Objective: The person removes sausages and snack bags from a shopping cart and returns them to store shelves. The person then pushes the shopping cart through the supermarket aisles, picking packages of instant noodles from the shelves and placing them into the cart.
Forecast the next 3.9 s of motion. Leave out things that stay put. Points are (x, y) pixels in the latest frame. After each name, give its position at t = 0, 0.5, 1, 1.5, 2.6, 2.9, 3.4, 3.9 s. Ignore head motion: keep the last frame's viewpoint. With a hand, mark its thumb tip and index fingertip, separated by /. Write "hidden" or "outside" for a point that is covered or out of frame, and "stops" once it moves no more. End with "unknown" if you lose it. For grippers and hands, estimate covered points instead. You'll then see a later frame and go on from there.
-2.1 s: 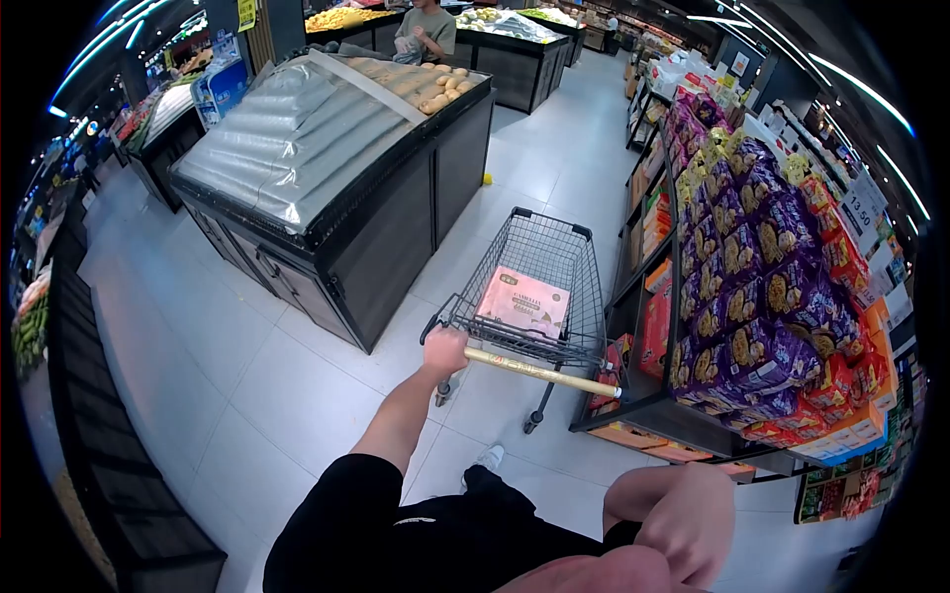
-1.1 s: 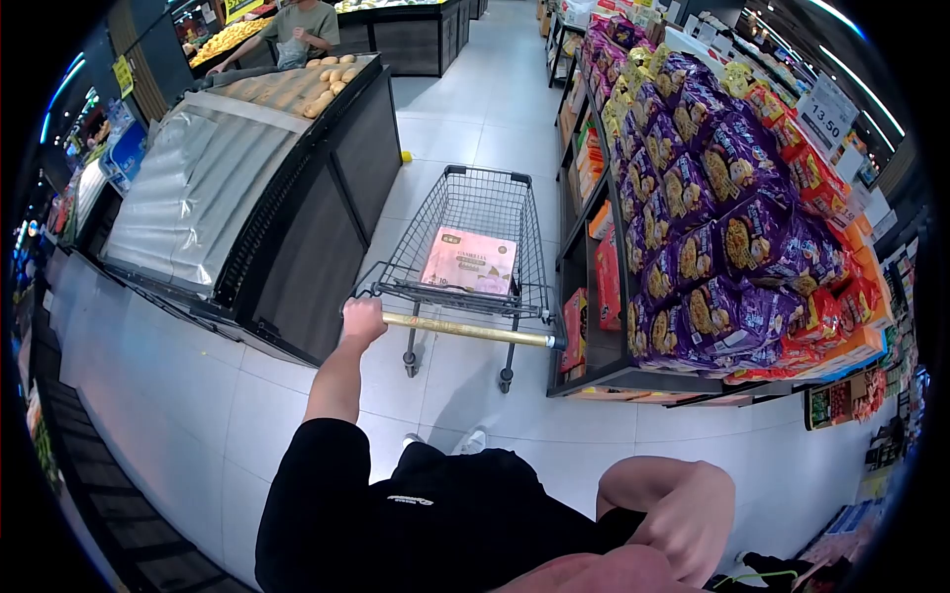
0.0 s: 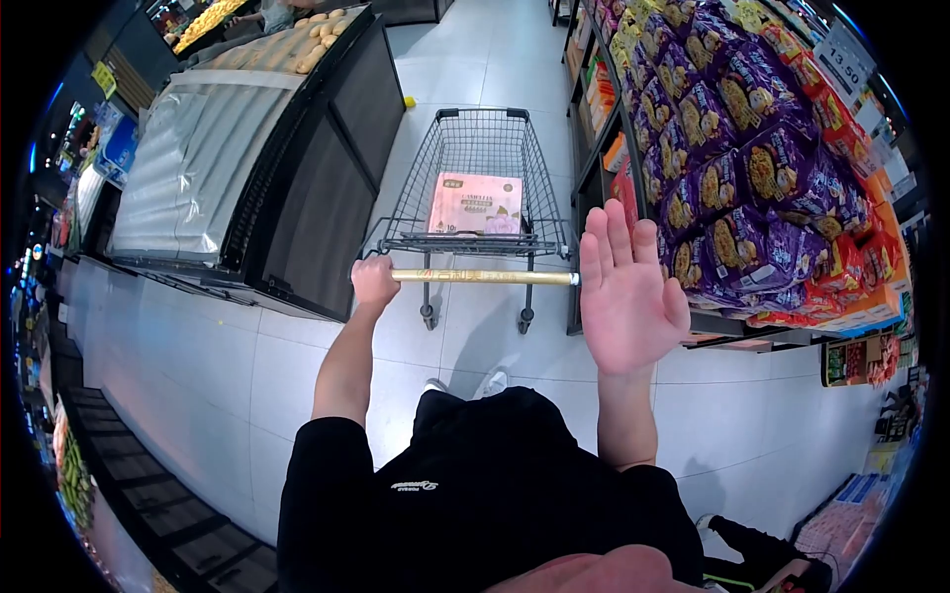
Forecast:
wire shopping cart: (478, 200) (481, 200) (486, 198) (489, 197) (492, 184) (492, 177) (487, 148) (460, 99)
left hand: (389, 270)/(389, 272) (389, 270)/(389, 273) (389, 270)/(389, 273) (389, 269)/(390, 272) (389, 269)/(391, 270) (388, 261)/(389, 262) (386, 226)/(386, 227) (385, 157)/(386, 156)
right hand: (676, 288)/(648, 217) (660, 274)/(651, 222) (664, 298)/(685, 271) (679, 306)/(699, 269) (553, 252)/(558, 261) (547, 245)/(551, 252) (544, 203)/(544, 198) (522, 133)/(523, 139)

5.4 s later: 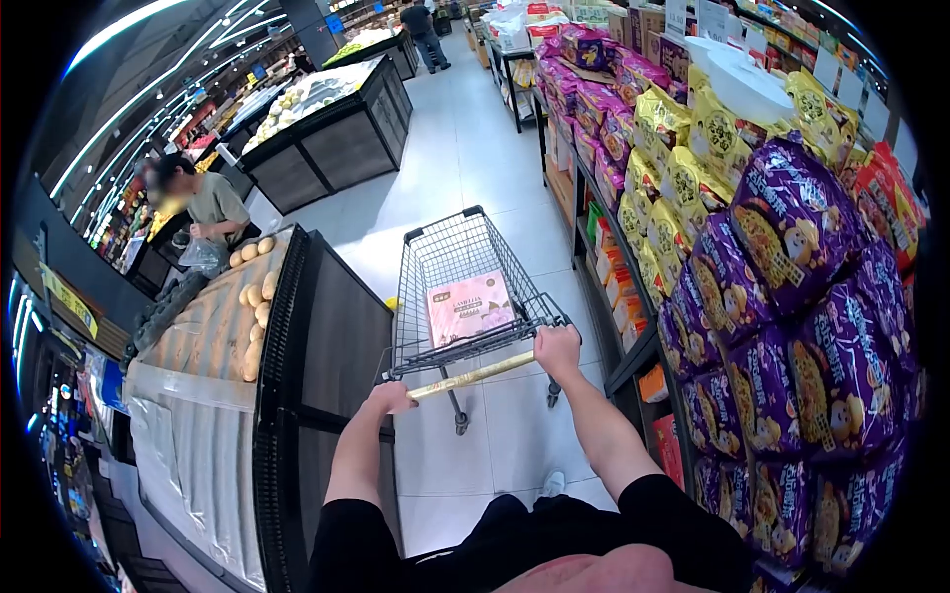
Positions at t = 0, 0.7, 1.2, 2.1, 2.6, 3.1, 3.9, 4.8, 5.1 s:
wire shopping cart: (465, 299) (453, 225) (444, 183) (459, 134) (457, 121) (447, 107) (461, 92) (480, 81) (481, 75)
left hand: (414, 402)/(405, 398) (411, 306)/(407, 306) (413, 247)/(410, 247) (425, 183)/(423, 183) (423, 165)/(421, 164) (416, 141)/(414, 141) (426, 117)/(425, 117) (438, 98)/(436, 97) (445, 90)/(443, 90)
right hand: (539, 336)/(544, 342) (522, 247)/(527, 255) (507, 199)/(516, 211) (497, 145)/(506, 153) (490, 131)/(499, 139) (477, 116)/(486, 123) (484, 110)/(488, 116) (479, 96)/(483, 103) (481, 91)/(484, 94)

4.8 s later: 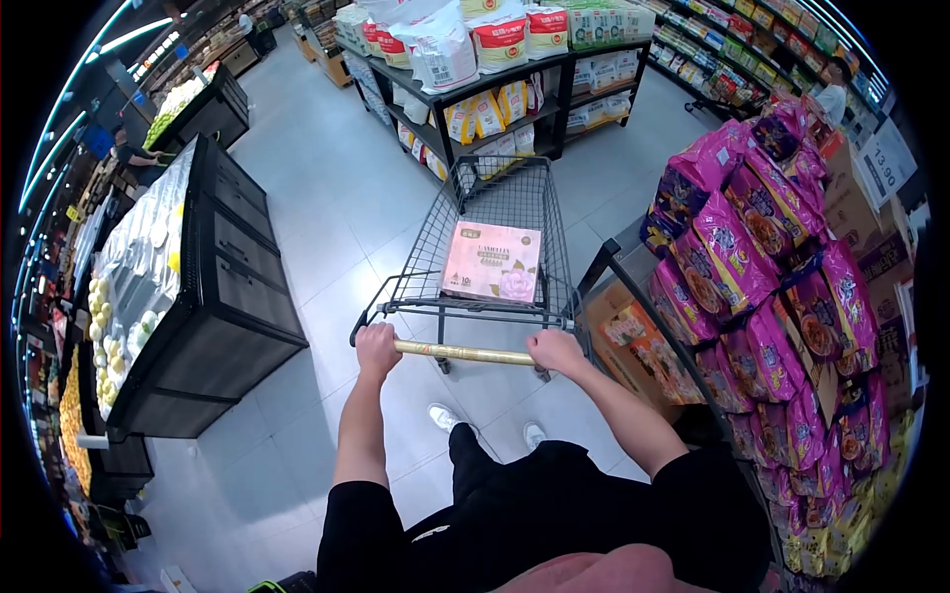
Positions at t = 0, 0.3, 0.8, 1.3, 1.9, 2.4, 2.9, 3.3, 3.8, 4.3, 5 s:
wire shopping cart: (490, 255) (476, 223) (472, 190) (500, 165) (509, 151) (493, 134) (483, 131) (478, 134) (471, 145) (456, 171) (437, 173)
left hand: (392, 337)/(389, 341) (386, 286)/(383, 289) (389, 239)/(386, 240) (398, 205)/(396, 205) (402, 176)/(400, 177) (399, 152)/(396, 151) (400, 143)/(398, 142) (404, 148)/(402, 146) (393, 166)/(391, 164) (374, 199)/(370, 197) (366, 200)/(365, 194)
right hand: (532, 341)/(541, 350) (522, 310)/(526, 308) (522, 274)/(521, 264) (515, 233)/(516, 225) (502, 198)/(507, 209) (483, 193)/(486, 183) (478, 190)/(480, 180) (486, 189)/(488, 190) (482, 204)/(487, 212) (464, 252)/(468, 257) (486, 269)/(512, 272)

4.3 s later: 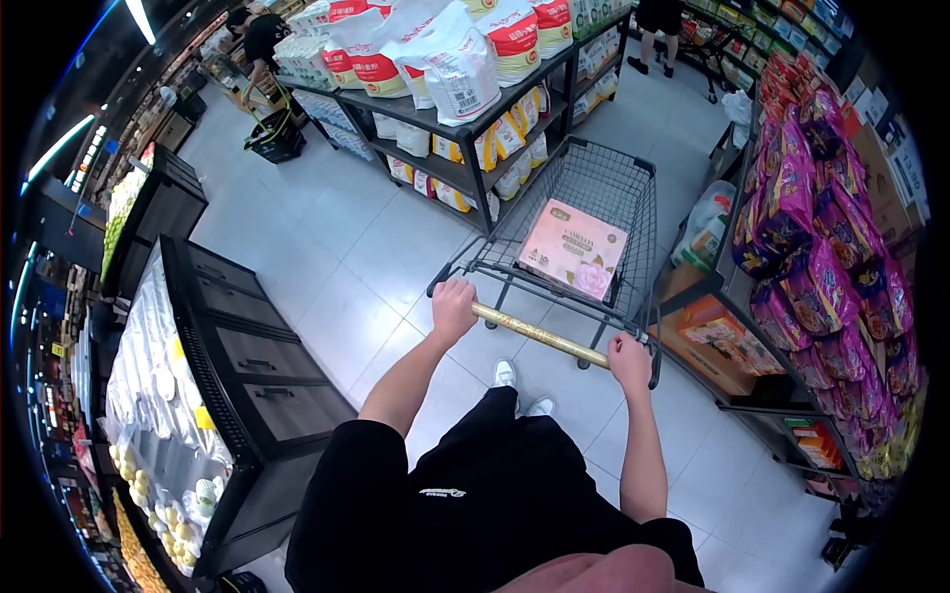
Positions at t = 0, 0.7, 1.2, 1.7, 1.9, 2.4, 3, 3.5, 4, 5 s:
wire shopping cart: (576, 245) (543, 247) (529, 257) (550, 251) (558, 237) (554, 212) (524, 213) (488, 238) (452, 290) (445, 359)
left hand: (473, 300)/(471, 301) (463, 304)/(463, 300) (440, 287)/(442, 277) (455, 247)/(448, 253) (462, 230)/(452, 238) (463, 200)/(447, 218) (453, 183)/(434, 196) (430, 186)/(418, 187) (406, 220)/(402, 215) (425, 261)/(427, 251)
right hand: (614, 342)/(616, 344) (631, 347)/(655, 341) (604, 371)/(609, 379) (608, 368)/(616, 381) (607, 345)/(619, 357) (599, 314)/(613, 319) (546, 323)/(558, 331) (476, 348)/(483, 354) (422, 390)/(431, 396) (389, 428)/(395, 436)

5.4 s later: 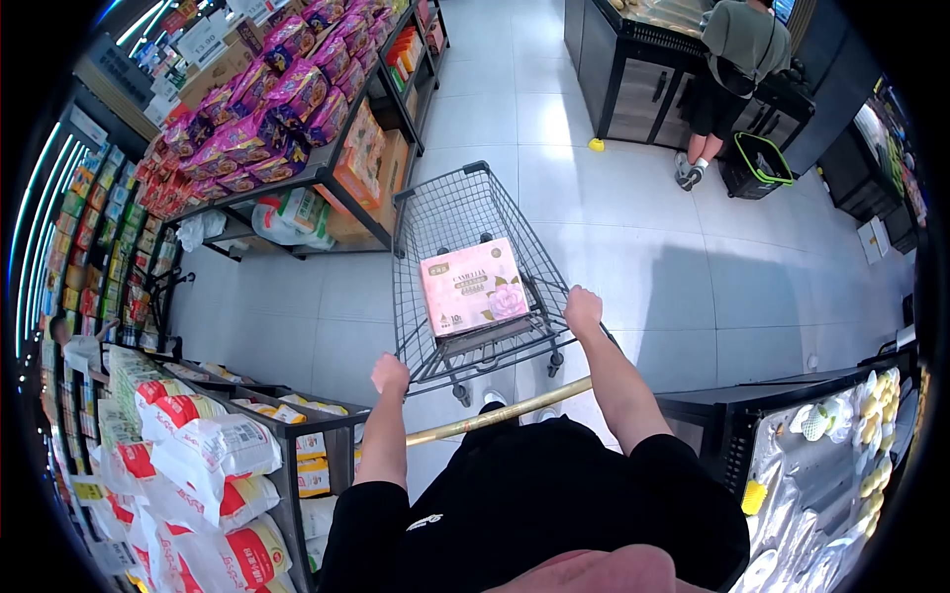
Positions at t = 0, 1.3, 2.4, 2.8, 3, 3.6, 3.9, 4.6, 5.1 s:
wire shopping cart: (472, 282) (481, 177) (457, 99) (453, 82) (455, 73) (457, 50) (455, 43) (445, 31) (445, 25)
left hand: (398, 366)/(392, 365) (407, 240)/(404, 242) (400, 134)/(402, 138) (400, 112)/(401, 116) (402, 100)/(403, 104) (411, 75)/(410, 79) (413, 67)/(411, 70) (408, 47)/(409, 50) (411, 39)/(412, 42)
right hand: (573, 305)/(575, 299) (571, 201)/(572, 201) (536, 114)/(537, 113) (526, 97)/(528, 96) (522, 85)/(523, 84) (515, 57)/(516, 56) (510, 47)/(511, 48) (496, 33)/(497, 32) (493, 25)/(494, 25)

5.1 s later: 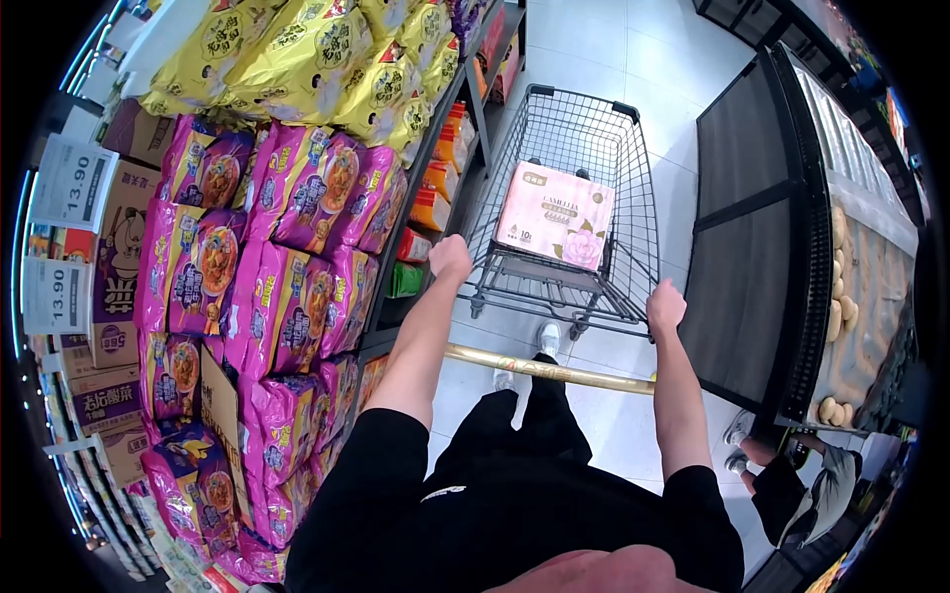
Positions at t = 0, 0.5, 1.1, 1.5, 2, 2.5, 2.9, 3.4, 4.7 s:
wire shopping cart: (560, 218) (579, 163) (570, 159) (552, 168) (538, 174) (527, 175) (542, 181) (560, 222) (567, 149)
yellow instant noodle multipack: (301, 62) (301, 62) (301, 62) (301, 62) (301, 62) (308, 71) (318, 68) (448, 134) (609, 217)
left hand: (457, 251)/(459, 253) (483, 204)/(478, 205) (480, 206)/(476, 206) (474, 200)/(477, 204) (473, 199)/(478, 201) (484, 204)/(477, 207) (472, 211)/(472, 211) (484, 191)/(479, 189) (564, 175)/(605, 191)
right hand: (661, 293)/(663, 290) (673, 234)/(676, 230) (668, 227)/(671, 222) (660, 230)/(667, 228) (407, 8)/(408, 4) (277, 34)/(272, 34) (304, 10)/(302, 9) (462, 60)/(467, 52) (653, 194)/(654, 214)

